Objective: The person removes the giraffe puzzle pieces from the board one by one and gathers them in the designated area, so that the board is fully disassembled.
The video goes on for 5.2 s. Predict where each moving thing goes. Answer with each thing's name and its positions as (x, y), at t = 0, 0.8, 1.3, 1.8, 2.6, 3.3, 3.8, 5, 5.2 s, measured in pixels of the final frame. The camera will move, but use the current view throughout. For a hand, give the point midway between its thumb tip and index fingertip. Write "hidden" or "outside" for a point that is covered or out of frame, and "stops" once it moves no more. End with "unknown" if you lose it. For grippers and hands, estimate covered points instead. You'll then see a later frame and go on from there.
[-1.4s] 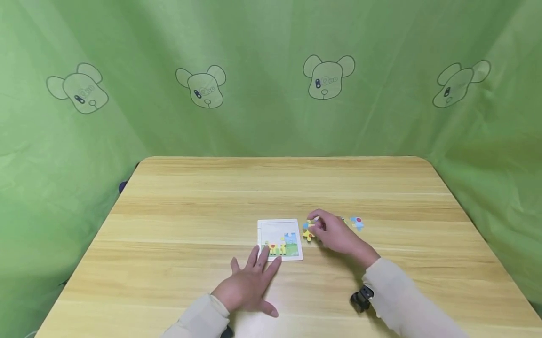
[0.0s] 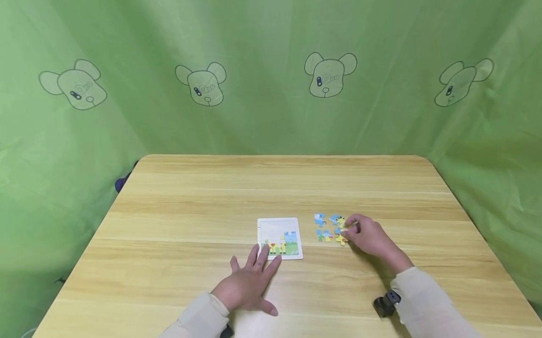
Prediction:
right hand: (355, 229) (357, 228) (356, 228) (344, 223) (302, 234) stops

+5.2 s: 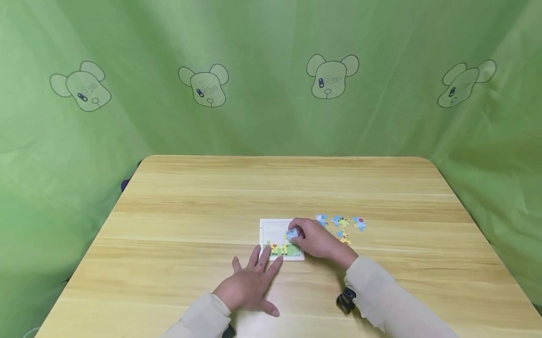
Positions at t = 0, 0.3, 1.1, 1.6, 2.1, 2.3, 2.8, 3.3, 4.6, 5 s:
blue sky puzzle piece: (292, 234) (299, 231) (335, 224) (354, 229) (362, 237) stops
right hand: (302, 234) (310, 230) (347, 222) (365, 227) (374, 234) (375, 235) (376, 235) (373, 227) (287, 240) (281, 245)

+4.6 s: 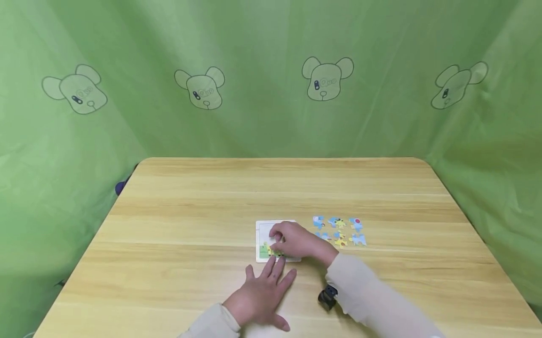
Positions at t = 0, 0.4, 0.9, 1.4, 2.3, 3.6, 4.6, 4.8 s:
green and yellow corner puzzle piece: (265, 252) (265, 252) (266, 249) (284, 235) (326, 256) (327, 258) hidden hidden
right hand: (284, 241) (278, 247) (278, 243) (297, 228) (338, 246) (340, 249) (296, 248) (294, 251)

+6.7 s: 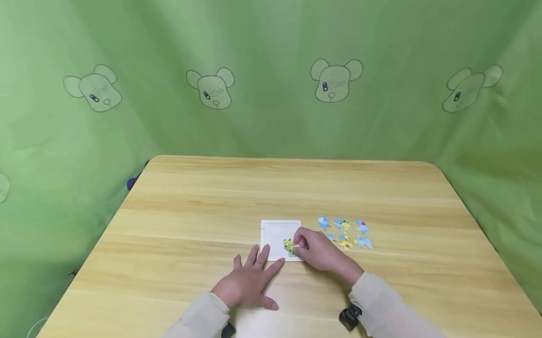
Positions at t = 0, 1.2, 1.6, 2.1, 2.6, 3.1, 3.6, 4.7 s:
giraffe legs puzzle piece: (290, 246) (351, 260) stops
right hand: (307, 246) (368, 255) (366, 254) (364, 257) (363, 253) (320, 245) (310, 248) (309, 245)

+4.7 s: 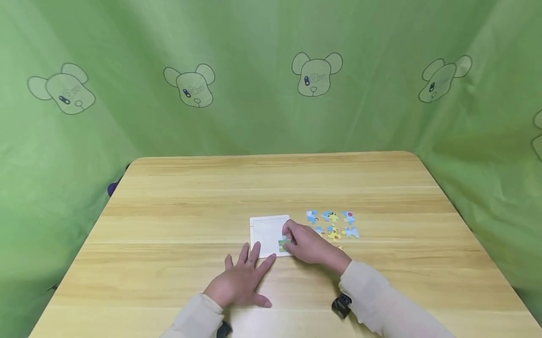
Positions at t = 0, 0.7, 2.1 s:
green grass corner puzzle piece: (285, 244) (317, 233) (357, 250)
right hand: (297, 239) (332, 230) (369, 244)

